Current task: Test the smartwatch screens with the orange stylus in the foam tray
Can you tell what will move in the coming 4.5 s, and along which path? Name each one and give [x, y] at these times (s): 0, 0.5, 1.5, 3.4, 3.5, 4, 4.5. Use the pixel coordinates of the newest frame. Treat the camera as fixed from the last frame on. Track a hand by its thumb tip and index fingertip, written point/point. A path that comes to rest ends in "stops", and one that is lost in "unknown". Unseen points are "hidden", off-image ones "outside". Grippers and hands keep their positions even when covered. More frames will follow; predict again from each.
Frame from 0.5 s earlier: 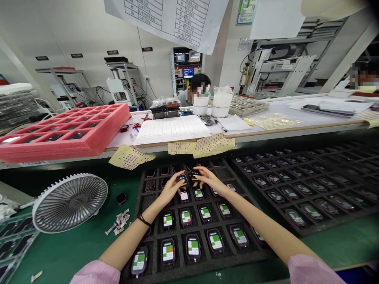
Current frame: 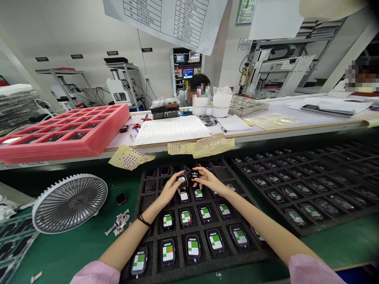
dark square smartwatch: [194, 174] [195, 175] [195, 175] [198, 172] [198, 172] [198, 172] [201, 168]
left hand: [184, 179]/[185, 171] [184, 179]/[185, 172] [187, 185]/[185, 171] [186, 180]/[181, 168] [186, 181]/[181, 169] [188, 183]/[184, 172] [187, 187]/[184, 174]
right hand: [195, 179]/[193, 169] [196, 176]/[194, 170] [195, 180]/[193, 169] [197, 172]/[193, 164] [197, 175]/[193, 165] [197, 175]/[194, 166] [201, 171]/[199, 164]

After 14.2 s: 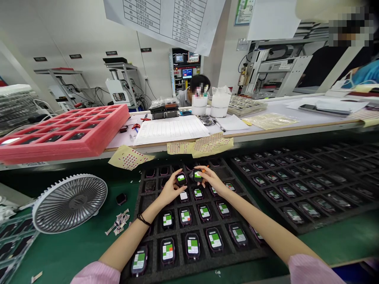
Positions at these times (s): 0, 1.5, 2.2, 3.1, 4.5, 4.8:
dark square smartwatch: [181, 179] [182, 189] [182, 187] stops
dark square smartwatch: [198, 175] [189, 187] stops
orange stylus: hidden [195, 178] [216, 162] [214, 173] [212, 177] [208, 178]
left hand: [186, 186]/[183, 170] [189, 192]/[192, 179] stops
right hand: [198, 173]/[194, 169] [190, 191]/[186, 180] [213, 160]/[207, 165] [203, 172]/[196, 179] [201, 175]/[193, 182] [198, 173]/[193, 171]

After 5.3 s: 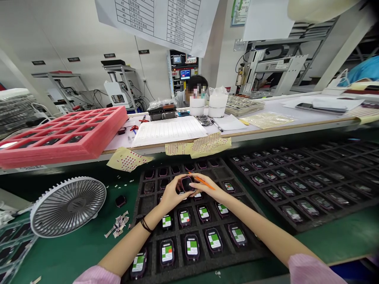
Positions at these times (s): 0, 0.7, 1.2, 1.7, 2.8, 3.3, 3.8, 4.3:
dark square smartwatch: [182, 185] [179, 178] [180, 178] [181, 179] [183, 181] stops
dark square smartwatch: [188, 184] [191, 180] [192, 180] [197, 182] [193, 181] stops
orange stylus: [203, 181] [205, 178] [205, 178] [209, 178] [203, 181] stops
left hand: [191, 192]/[187, 176] [184, 183]/[179, 171] [184, 184]/[180, 172] [185, 185]/[181, 172] [187, 187]/[184, 174] [188, 189]/[186, 175] [187, 189]/[185, 176] [188, 189]/[185, 178]
right hand: [191, 185]/[187, 176] [194, 178]/[190, 172] [194, 178]/[192, 173] [196, 175]/[194, 177] [191, 184]/[191, 178] stops

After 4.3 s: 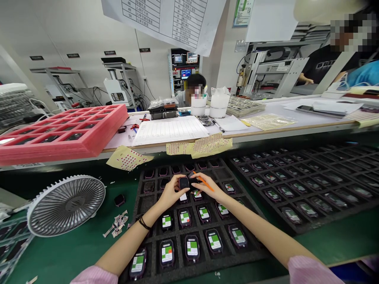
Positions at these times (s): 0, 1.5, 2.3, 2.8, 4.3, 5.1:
dark square smartwatch: [194, 181] [194, 181] [193, 181] [193, 181] [196, 179] [207, 177]
orange stylus: [204, 182] [204, 182] [204, 182] [203, 182] [206, 177] [212, 171]
right hand: [192, 184]/[191, 179] [192, 184]/[191, 179] [192, 185]/[191, 179] [192, 184]/[191, 179] [196, 178]/[194, 175] [207, 170]/[204, 172]

